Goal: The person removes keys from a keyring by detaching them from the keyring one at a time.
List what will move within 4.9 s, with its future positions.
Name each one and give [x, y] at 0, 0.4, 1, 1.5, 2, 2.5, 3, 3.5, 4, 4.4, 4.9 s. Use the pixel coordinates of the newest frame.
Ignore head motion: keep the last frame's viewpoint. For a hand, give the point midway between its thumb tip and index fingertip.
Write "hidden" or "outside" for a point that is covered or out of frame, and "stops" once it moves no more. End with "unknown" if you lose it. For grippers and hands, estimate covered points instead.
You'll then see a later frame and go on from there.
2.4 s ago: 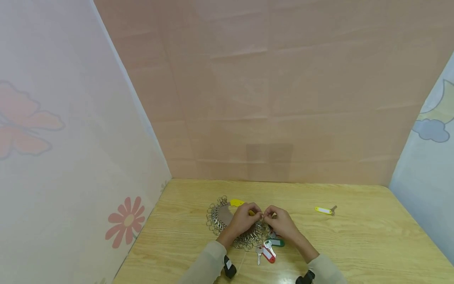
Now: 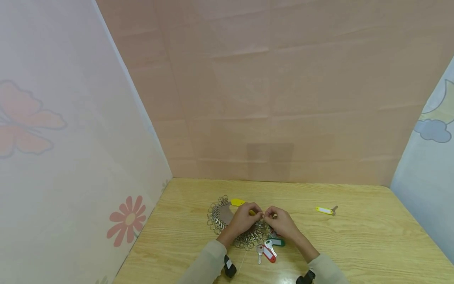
key with light green tag: [268, 219] [268, 219] [268, 219] [269, 219] [272, 216] [274, 213] [278, 210] [284, 208] [290, 206] [296, 207] [302, 208]
right hand: [268, 220] [269, 220] [269, 220] [271, 218] [273, 216] [277, 212] [280, 209] [286, 207] [293, 207] [298, 206] [306, 206]

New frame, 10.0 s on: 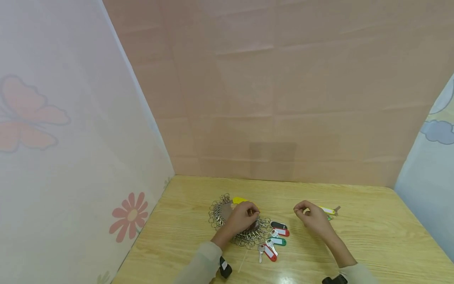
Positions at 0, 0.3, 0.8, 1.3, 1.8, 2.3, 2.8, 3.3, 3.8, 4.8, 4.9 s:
left hand: [263, 216] [267, 218] [272, 222] [272, 224] [273, 225] [273, 225] [273, 226] [273, 223] stops
right hand: [300, 213] [291, 217] [280, 224] [278, 225] [274, 227] [275, 227] [275, 225] [275, 222] stops

